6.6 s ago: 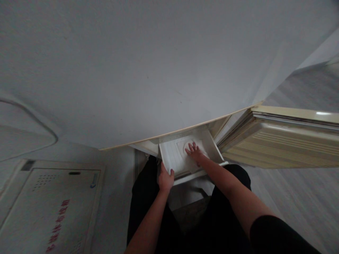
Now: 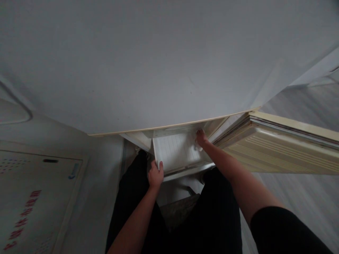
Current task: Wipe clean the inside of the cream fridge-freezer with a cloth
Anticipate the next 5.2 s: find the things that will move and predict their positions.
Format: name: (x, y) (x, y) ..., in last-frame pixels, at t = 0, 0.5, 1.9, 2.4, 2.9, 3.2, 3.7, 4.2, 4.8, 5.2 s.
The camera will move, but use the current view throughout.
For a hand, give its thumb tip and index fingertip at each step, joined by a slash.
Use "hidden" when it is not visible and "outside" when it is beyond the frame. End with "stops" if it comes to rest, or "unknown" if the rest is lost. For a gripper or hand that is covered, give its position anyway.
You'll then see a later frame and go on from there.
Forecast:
white cloth: (198, 144) hidden (159, 175) (206, 161) (179, 170) (163, 174) (207, 158) (205, 156) (198, 163) (200, 165)
white plastic freezer drawer: (180, 152) (180, 153) (182, 152) (180, 150) (181, 150) (181, 149) (179, 152) (182, 144) stops
left hand: (160, 163)/(156, 162) (161, 163)/(156, 162) (158, 162)/(158, 166) (160, 164)/(160, 165) (161, 161)/(160, 164) (155, 160)/(157, 160) (182, 176)/(186, 169) (176, 158)/(182, 150) (191, 163)/(187, 162) (187, 161)/(189, 159)

